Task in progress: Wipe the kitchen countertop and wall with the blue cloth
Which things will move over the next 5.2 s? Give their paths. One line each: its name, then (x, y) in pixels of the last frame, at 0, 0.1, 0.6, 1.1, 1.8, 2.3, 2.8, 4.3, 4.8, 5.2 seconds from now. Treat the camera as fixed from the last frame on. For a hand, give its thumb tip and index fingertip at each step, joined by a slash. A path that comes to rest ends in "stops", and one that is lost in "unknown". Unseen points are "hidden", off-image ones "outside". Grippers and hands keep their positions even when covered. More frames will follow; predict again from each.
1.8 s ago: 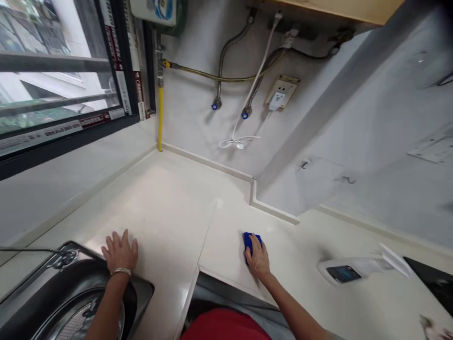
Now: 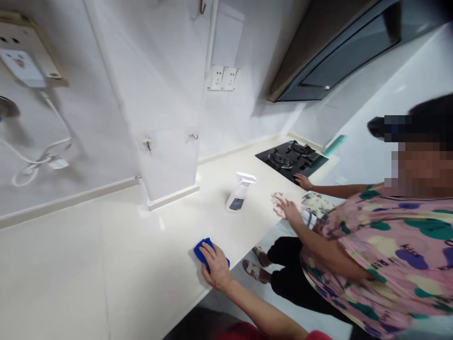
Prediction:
blue cloth: (207, 253) (205, 256) (197, 209) (144, 241) (154, 260) (156, 240) (162, 256) (127, 199) (133, 208) (157, 252)
right hand: (206, 269)/(200, 251) (205, 268)/(199, 249) (189, 212)/(191, 201) (138, 256)/(132, 243) (164, 259)/(165, 254) (166, 257)/(154, 252) (172, 250)/(165, 241) unknown

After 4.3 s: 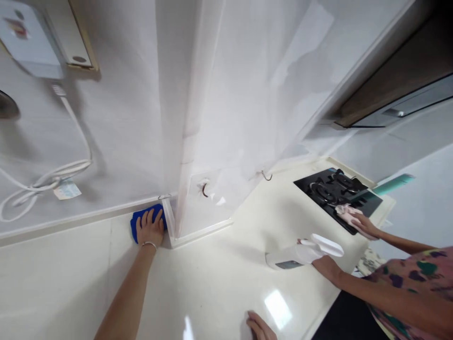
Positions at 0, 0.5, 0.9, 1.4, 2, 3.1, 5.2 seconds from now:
blue cloth: (147, 222) (153, 238) (183, 322) (143, 269) (153, 238) (156, 243) (233, 197)
left hand: (161, 218)/(161, 210) (162, 240)/(162, 229) (193, 327)/(200, 303) (150, 275)/(154, 257) (155, 242)/(161, 236) (165, 243)/(159, 230) unknown

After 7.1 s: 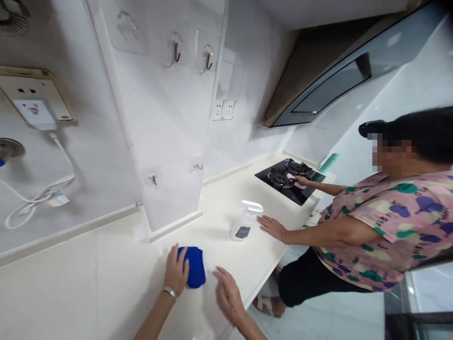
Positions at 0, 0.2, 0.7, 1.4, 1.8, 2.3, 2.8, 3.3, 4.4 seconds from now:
blue cloth: (192, 266) (189, 263) (123, 257) (132, 222) (132, 223) (148, 269) (143, 311) (91, 274) outside
left hand: (184, 261)/(184, 249) (200, 267)/(203, 253) (136, 254)/(132, 245) (140, 219)/(140, 216) (139, 220)/(139, 217) (156, 271)/(159, 261) (147, 317)/(154, 298) (114, 261)/(107, 256) outside
right hand: (224, 286)/(214, 273) (236, 288)/(227, 276) (234, 292)/(228, 279) stops

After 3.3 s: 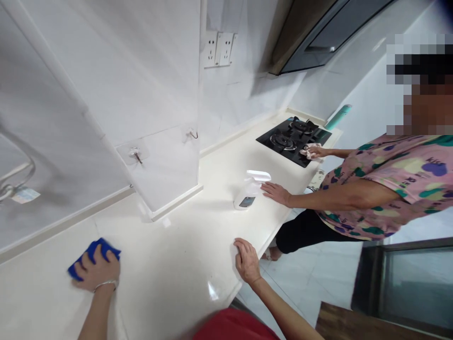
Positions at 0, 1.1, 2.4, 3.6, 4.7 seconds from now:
blue cloth: (94, 261) outside (205, 248) (171, 228) (214, 233)
left hand: (116, 246)/(109, 242) outside (141, 246)/(133, 239) (138, 241)/(128, 235) (139, 240)/(129, 235)
right hand: (241, 256)/(234, 245) (242, 256)/(235, 246) (209, 256)/(208, 235) (157, 242)/(162, 221) (209, 248)/(205, 231)

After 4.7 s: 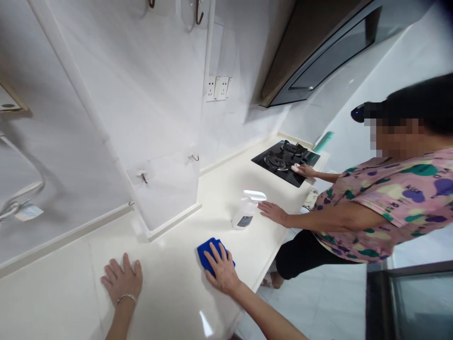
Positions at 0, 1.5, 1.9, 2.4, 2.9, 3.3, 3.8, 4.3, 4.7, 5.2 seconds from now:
blue cloth: (213, 255) (162, 258) (174, 255) (163, 262) (149, 269) (140, 266) (148, 239) (142, 226) (135, 213) (144, 239)
left hand: (135, 262)/(124, 257) (128, 265)/(122, 256) (155, 255)/(152, 252) unknown
right hand: (208, 272)/(204, 253) (153, 273)/(149, 256) (234, 264)/(227, 251) (240, 271)/(231, 251) (242, 269)/(234, 252) (239, 268)/(232, 254) stops

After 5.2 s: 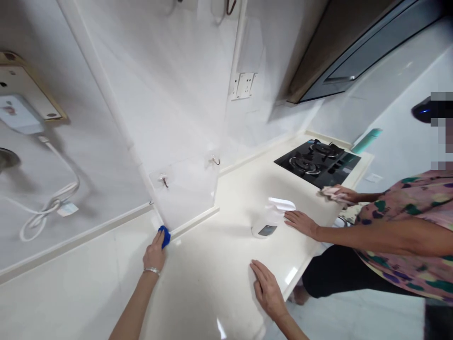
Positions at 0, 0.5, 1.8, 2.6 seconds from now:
blue cloth: (163, 237) (172, 261) (127, 230) (147, 220)
left hand: (159, 249)/(163, 231) (168, 275)/(173, 256) (134, 229)/(129, 226) (151, 218)/(149, 214)

